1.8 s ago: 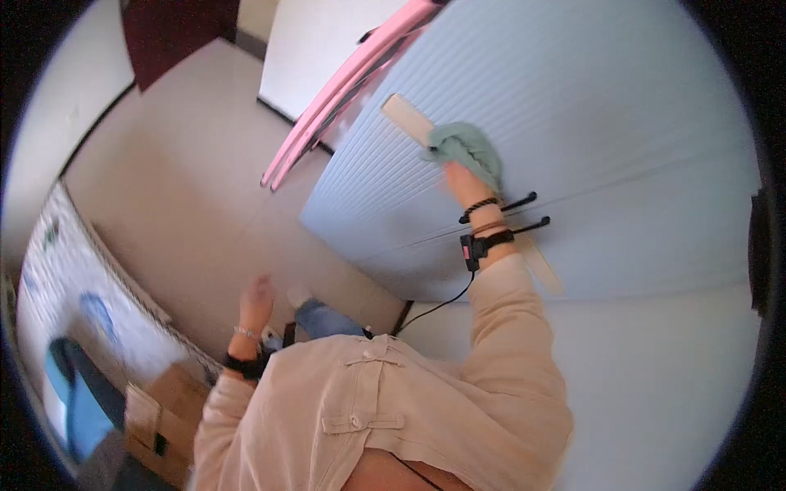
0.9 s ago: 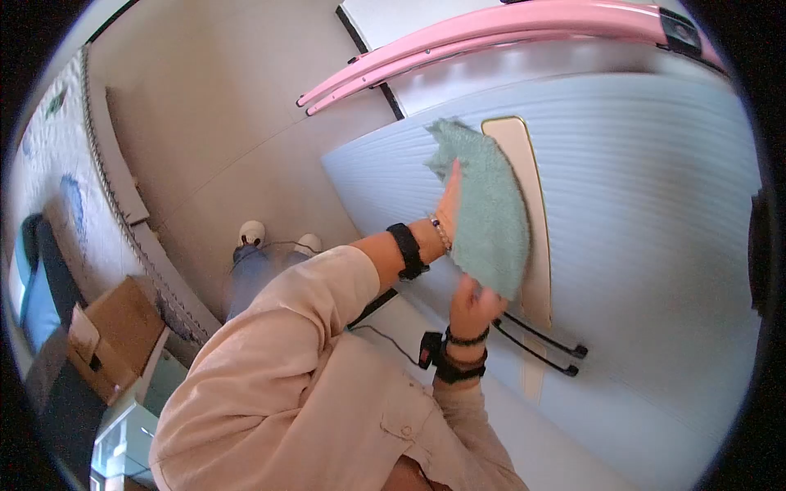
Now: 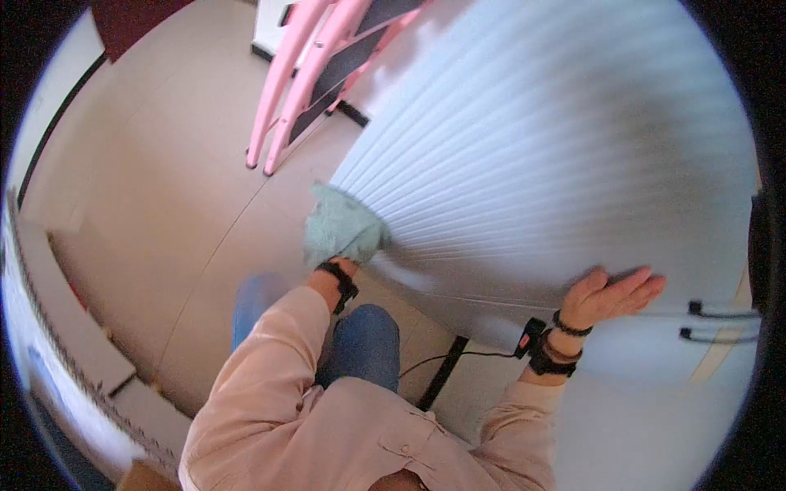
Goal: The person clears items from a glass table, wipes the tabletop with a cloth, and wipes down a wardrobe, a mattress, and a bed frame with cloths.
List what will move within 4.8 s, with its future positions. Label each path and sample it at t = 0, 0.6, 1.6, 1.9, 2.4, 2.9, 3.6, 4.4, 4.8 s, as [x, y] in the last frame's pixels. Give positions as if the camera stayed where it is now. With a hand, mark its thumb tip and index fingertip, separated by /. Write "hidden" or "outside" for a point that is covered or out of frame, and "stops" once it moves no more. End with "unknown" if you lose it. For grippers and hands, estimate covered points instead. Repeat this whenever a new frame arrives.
green cleaning cloth: [343, 226] [544, 226] [583, 231] [632, 294] [672, 358] [679, 358] [638, 374] [486, 224] [433, 261]
left hand: [412, 219]/[412, 197] [497, 235]/[533, 236] [604, 209]/[647, 212] [617, 182]/[668, 164] [614, 185]/[662, 155] [621, 195]/[680, 184] [623, 197]/[682, 188] [632, 198]/[666, 174] [647, 209]/[683, 193]
right hand: [602, 269]/[650, 267] [614, 296]/[644, 280] [536, 245]/[571, 233] [614, 267]/[644, 266] [676, 335]/[684, 342] [671, 342]/[682, 337] [642, 346]/[643, 356] [438, 242]/[447, 216] [420, 252]/[418, 229]

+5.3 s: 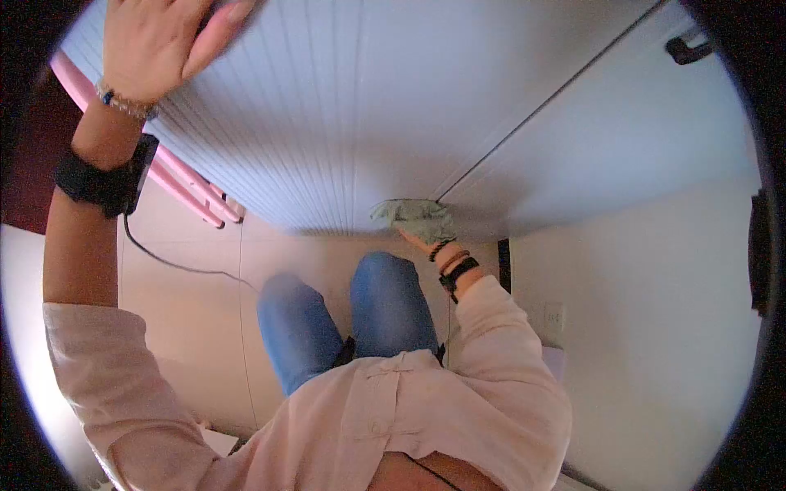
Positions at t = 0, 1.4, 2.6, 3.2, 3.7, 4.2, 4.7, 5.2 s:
green cleaning cloth: [418, 217] [517, 250] [322, 206] [279, 236] [257, 208] [279, 246] [402, 245] [324, 196]
right hand: [395, 221]/[398, 207] [542, 230]/[542, 227] [298, 217]/[289, 208] [294, 245]/[294, 236] [285, 244]/[281, 241] [276, 253]/[279, 246] [410, 247]/[410, 245] [368, 206]/[360, 206]

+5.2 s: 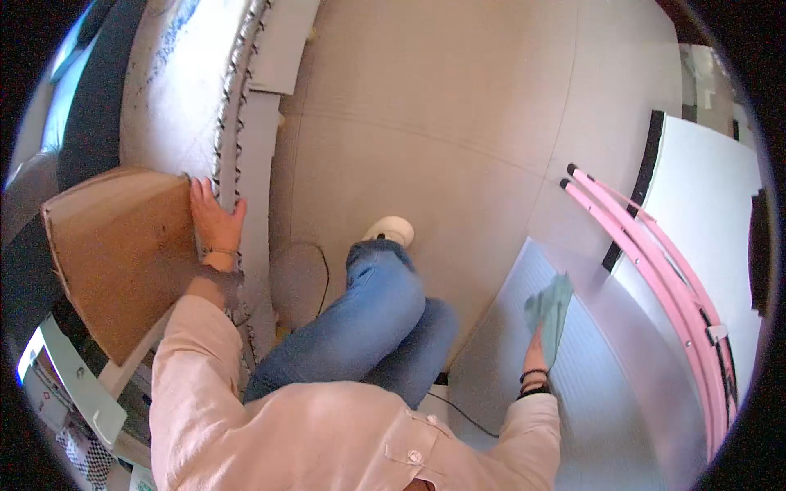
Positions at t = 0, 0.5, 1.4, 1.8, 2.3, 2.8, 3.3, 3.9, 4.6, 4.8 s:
green cleaning cloth: [550, 309] [498, 373] hidden hidden outside outside outside hidden hidden hidden
right hand: [531, 343]/[533, 335] [533, 355]/[532, 354] unknown

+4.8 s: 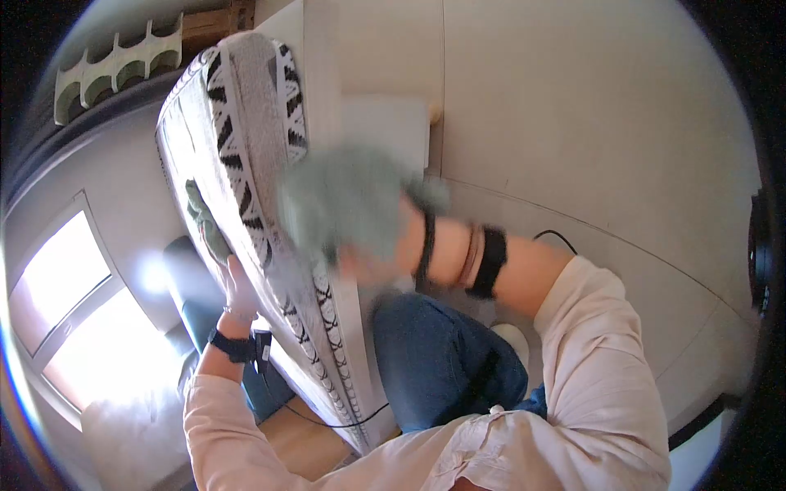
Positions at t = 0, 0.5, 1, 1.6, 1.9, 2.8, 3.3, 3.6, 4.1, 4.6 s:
green cleaning cloth: [348, 200] [334, 194] [325, 87] [385, 48] [346, 101] [373, 302] [364, 308] [341, 119] [345, 137] [400, 355]
green cleaning cloth: [206, 223] [205, 217] [208, 217] [207, 220] [209, 222] [206, 223] [206, 224] [244, 280] stops
left hand: [230, 254]/[240, 244] [236, 249]/[239, 231] [234, 248]/[239, 233] [233, 258]/[223, 233] [230, 257]/[242, 240] [223, 250]/[232, 225] [235, 264]/[243, 242] [274, 327]/[281, 317] [273, 335]/[283, 312] [277, 329]/[267, 307]
right hand: [323, 257]/[299, 210] [309, 262]/[306, 231] [304, 124]/[296, 95] [311, 156]/[312, 104] [309, 134]/[324, 61] [366, 340]/[338, 321] [371, 358]/[342, 353] [303, 161]/[306, 120] [318, 225]/[312, 156] [388, 354]/[360, 336]

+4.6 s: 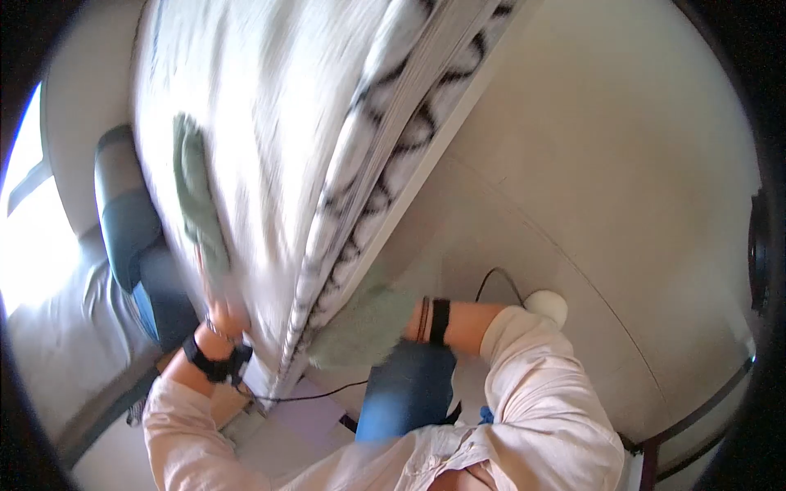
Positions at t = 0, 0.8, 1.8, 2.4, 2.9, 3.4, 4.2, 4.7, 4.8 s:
green cleaning cloth: [365, 323] [410, 210] [529, 85] [508, 94] [275, 361] [243, 321] [259, 332] [257, 373] [254, 376]
green cleaning cloth: [199, 196] [220, 280] [223, 289] [229, 289] [232, 317] [239, 406] [298, 372] [292, 381] [292, 390]
left hand: [224, 264]/[214, 232] [241, 338]/[226, 318] [245, 347]/[229, 328] [247, 349]/[231, 330] [252, 354]/[226, 337] [248, 422]/[248, 407] [284, 373]/[290, 364] [279, 385]/[283, 373] [279, 393]/[281, 381]
right hand: [349, 318]/[325, 292] [343, 260]/[340, 226] [404, 144]/[410, 126] [425, 208]/[411, 186] [273, 326]/[229, 288] [259, 341]/[232, 291] [252, 343]/[227, 296] [262, 384]/[243, 348] [259, 387]/[242, 354]

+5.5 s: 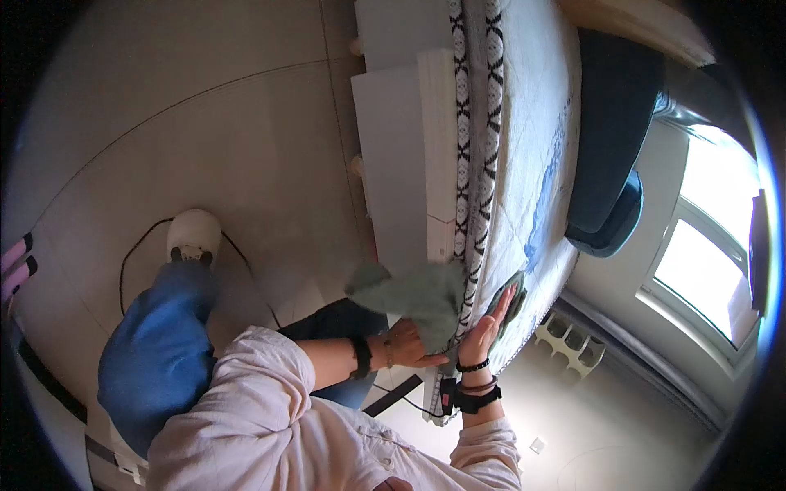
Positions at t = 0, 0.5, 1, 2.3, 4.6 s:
green cleaning cloth: [415, 297] [421, 285] [418, 239] outside hidden
left hand: [446, 348]/[449, 314] [447, 338]/[452, 304] [456, 296]/[460, 275] outside unknown

